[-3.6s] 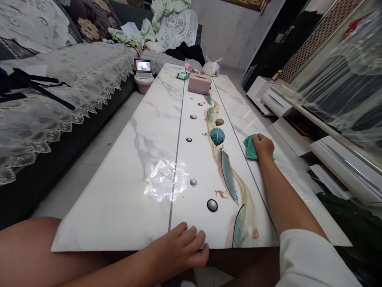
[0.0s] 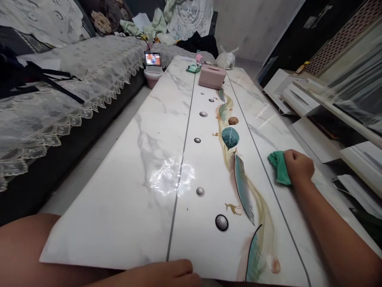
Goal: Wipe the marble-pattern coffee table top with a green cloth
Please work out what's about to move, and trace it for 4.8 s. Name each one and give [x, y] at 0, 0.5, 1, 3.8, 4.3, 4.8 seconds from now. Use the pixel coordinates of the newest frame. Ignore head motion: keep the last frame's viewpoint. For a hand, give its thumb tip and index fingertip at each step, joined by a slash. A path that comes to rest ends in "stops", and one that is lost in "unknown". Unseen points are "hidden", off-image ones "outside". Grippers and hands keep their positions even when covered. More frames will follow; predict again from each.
green cleaning cloth: [280, 167] [294, 198] [319, 256] [283, 171] [275, 144] [334, 256]

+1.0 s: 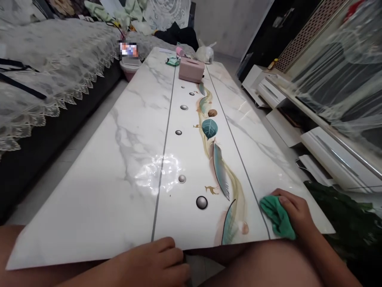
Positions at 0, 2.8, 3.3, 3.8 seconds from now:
green cleaning cloth: [277, 216] [254, 154] [248, 133] [288, 214]
right hand: [277, 195]/[274, 204] [258, 138]/[253, 145] [255, 121]/[253, 126] [288, 191]/[285, 199]

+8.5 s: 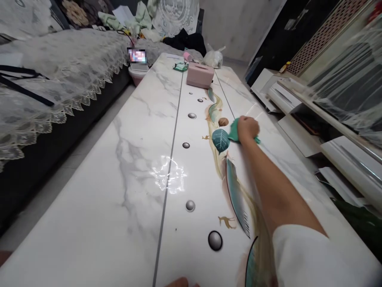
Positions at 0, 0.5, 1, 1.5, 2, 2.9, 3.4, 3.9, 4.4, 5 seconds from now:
green cleaning cloth: [236, 132] [134, 136] [322, 186] [228, 146] [120, 150] [283, 175] [74, 178] [295, 180] [272, 173] [132, 162]
right hand: [245, 118]/[244, 122] [117, 116]/[126, 121] [239, 135]/[236, 136] [234, 131]/[228, 133] [106, 127]/[116, 132] [294, 160]/[288, 157] [42, 148]/[67, 157] [303, 168]/[299, 166] [283, 159]/[279, 158] [120, 140]/[127, 145]

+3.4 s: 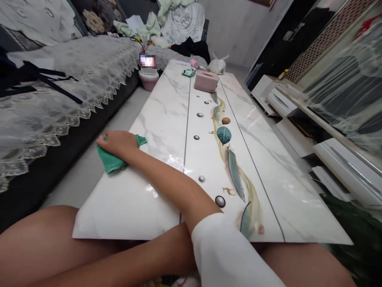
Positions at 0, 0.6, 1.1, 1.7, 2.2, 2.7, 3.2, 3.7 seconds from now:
green cleaning cloth: [113, 158] [283, 168] [265, 163] [154, 149] [296, 178] [194, 142] [187, 146] [295, 175]
left hand: [211, 254]/[210, 245] [208, 254]/[205, 250] [206, 254]/[204, 252] [204, 253]/[205, 251] [207, 247]/[205, 246] [207, 249]/[207, 247] [204, 252]/[205, 250] [204, 248]/[204, 246]
right hand: [98, 133]/[108, 142] [288, 158]/[286, 158] [273, 151]/[271, 151] [148, 131]/[150, 136] [307, 167]/[304, 165] [193, 126]/[193, 129] [182, 131]/[185, 135] [305, 166]/[306, 165]

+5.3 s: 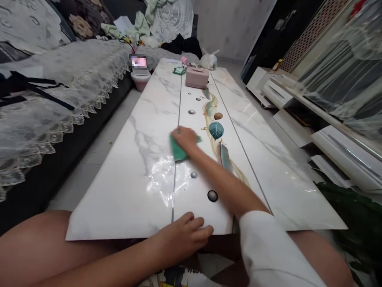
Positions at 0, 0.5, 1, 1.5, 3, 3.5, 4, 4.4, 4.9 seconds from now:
green cleaning cloth: [179, 147] [203, 143] [311, 175] hidden [108, 195] [251, 162] [235, 154] [113, 165] [251, 156]
left hand: [201, 241]/[201, 238] [199, 242]/[202, 237] [200, 237]/[202, 236] [201, 238]/[203, 237] [201, 240]/[207, 233] [199, 239]/[202, 233] [200, 238]/[203, 233] [199, 238]/[203, 235] [199, 239]/[206, 233]
right hand: [175, 133]/[179, 135] [203, 132]/[204, 134] [320, 160]/[323, 164] unknown

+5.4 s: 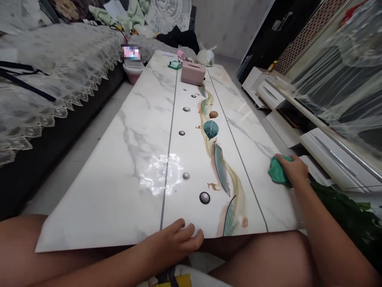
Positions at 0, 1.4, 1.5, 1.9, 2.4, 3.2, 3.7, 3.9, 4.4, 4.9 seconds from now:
green cleaning cloth: [279, 171] [250, 160] [262, 165] [257, 163] [224, 159] [77, 228] [132, 123] [124, 145] [74, 245] [82, 227]
left hand: [190, 240]/[196, 236] [188, 243]/[195, 234] [188, 243]/[196, 234] [188, 241]/[195, 234] [190, 240]/[196, 234] [190, 245]/[198, 241] [193, 247]/[203, 240] [191, 242]/[204, 239] unknown
right hand: [274, 154]/[279, 157] [250, 147]/[251, 149] [261, 151]/[264, 153] [247, 157]/[261, 151] [219, 150]/[223, 151] [42, 250]/[45, 230] [127, 119]/[130, 116] [113, 142]/[116, 137] [53, 280]/[55, 250] [66, 243]/[71, 218]

